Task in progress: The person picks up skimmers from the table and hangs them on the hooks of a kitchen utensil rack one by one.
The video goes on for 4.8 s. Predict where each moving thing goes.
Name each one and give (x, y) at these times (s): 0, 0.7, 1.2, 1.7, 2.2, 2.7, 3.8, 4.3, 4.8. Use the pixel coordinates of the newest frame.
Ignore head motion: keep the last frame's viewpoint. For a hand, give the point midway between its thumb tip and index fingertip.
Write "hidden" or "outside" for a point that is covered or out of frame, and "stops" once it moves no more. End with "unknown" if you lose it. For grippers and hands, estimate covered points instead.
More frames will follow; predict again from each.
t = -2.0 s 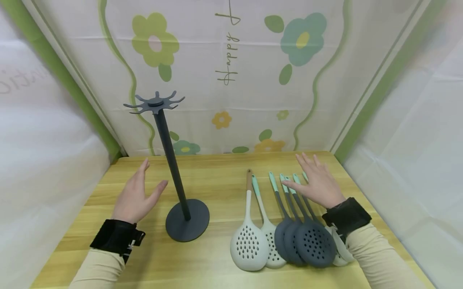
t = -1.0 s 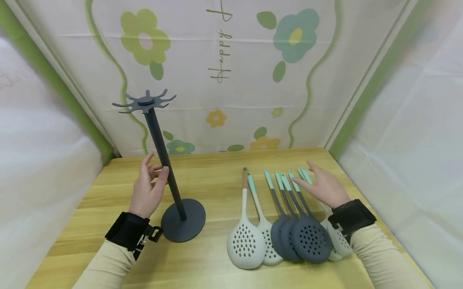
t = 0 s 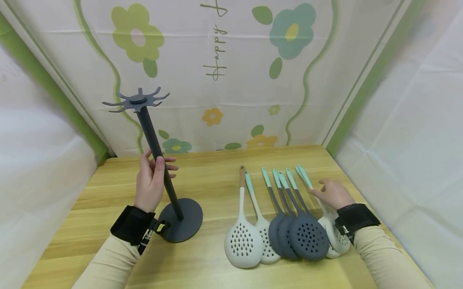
right hand: (317, 189) (319, 201) (319, 204) (321, 202) (321, 200) (320, 201) (325, 200) (326, 205) (329, 203)

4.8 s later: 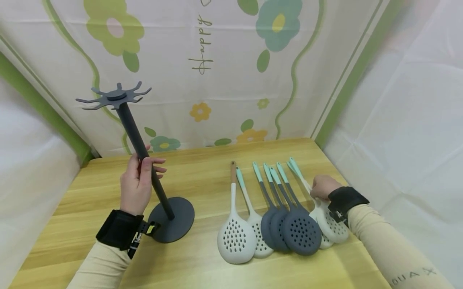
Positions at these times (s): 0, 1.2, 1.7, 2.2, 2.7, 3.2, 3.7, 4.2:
white skimmer with mint handle: (315, 197) (317, 193) (318, 190) (316, 187) (312, 178) (304, 172) (298, 168) (293, 168)
right hand: (319, 195) (318, 190) (319, 187) (317, 188) (314, 182) (306, 176) (301, 170) (295, 169)

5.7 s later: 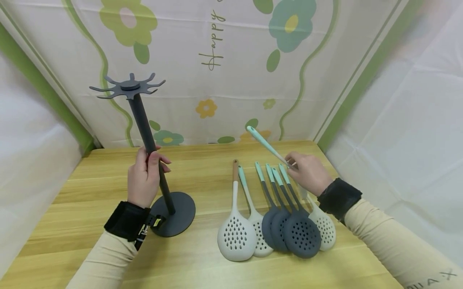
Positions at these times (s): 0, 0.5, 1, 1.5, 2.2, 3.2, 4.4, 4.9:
white skimmer with mint handle: (289, 165) (283, 161) (278, 159) (276, 156) (266, 150) (235, 148) (204, 145) (200, 144)
right hand: (290, 165) (286, 164) (281, 163) (278, 162) (266, 157) (235, 156) (204, 151) (202, 152)

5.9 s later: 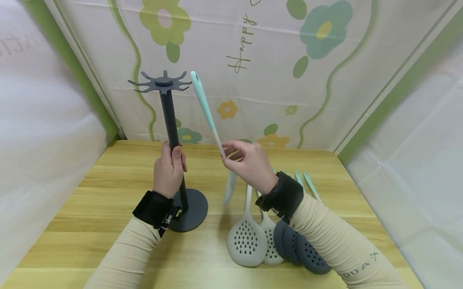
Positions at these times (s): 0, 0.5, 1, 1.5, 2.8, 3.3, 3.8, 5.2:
white skimmer with mint handle: (220, 146) (219, 147) (216, 148) (211, 149) (198, 149) (196, 148) (197, 147) (196, 142)
right hand: (221, 153) (220, 154) (217, 155) (211, 157) (197, 162) (195, 161) (196, 160) (271, 165)

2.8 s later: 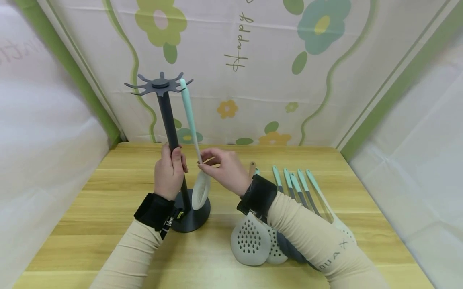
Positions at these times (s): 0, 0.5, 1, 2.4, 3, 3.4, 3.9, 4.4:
right hand: (197, 162) (195, 161) (195, 160) (272, 163) (293, 174) (300, 178) (308, 181) (312, 183)

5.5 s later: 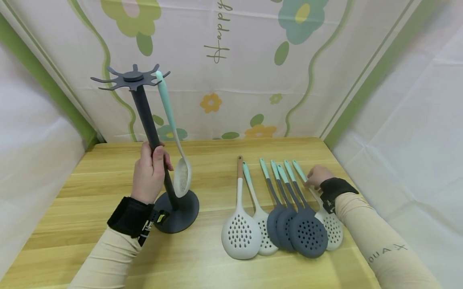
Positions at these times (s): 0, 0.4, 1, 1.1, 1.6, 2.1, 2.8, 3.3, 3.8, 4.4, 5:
white skimmer with mint handle: (316, 196) (316, 196) (316, 196) (316, 196) (316, 195) (316, 195) (317, 193) (319, 192) (320, 188) (321, 181) (322, 177)
right hand: (309, 184) (309, 188) (309, 191) (309, 191) (310, 191) (311, 190) (311, 187) (314, 185) (315, 182) (318, 174) (319, 169)

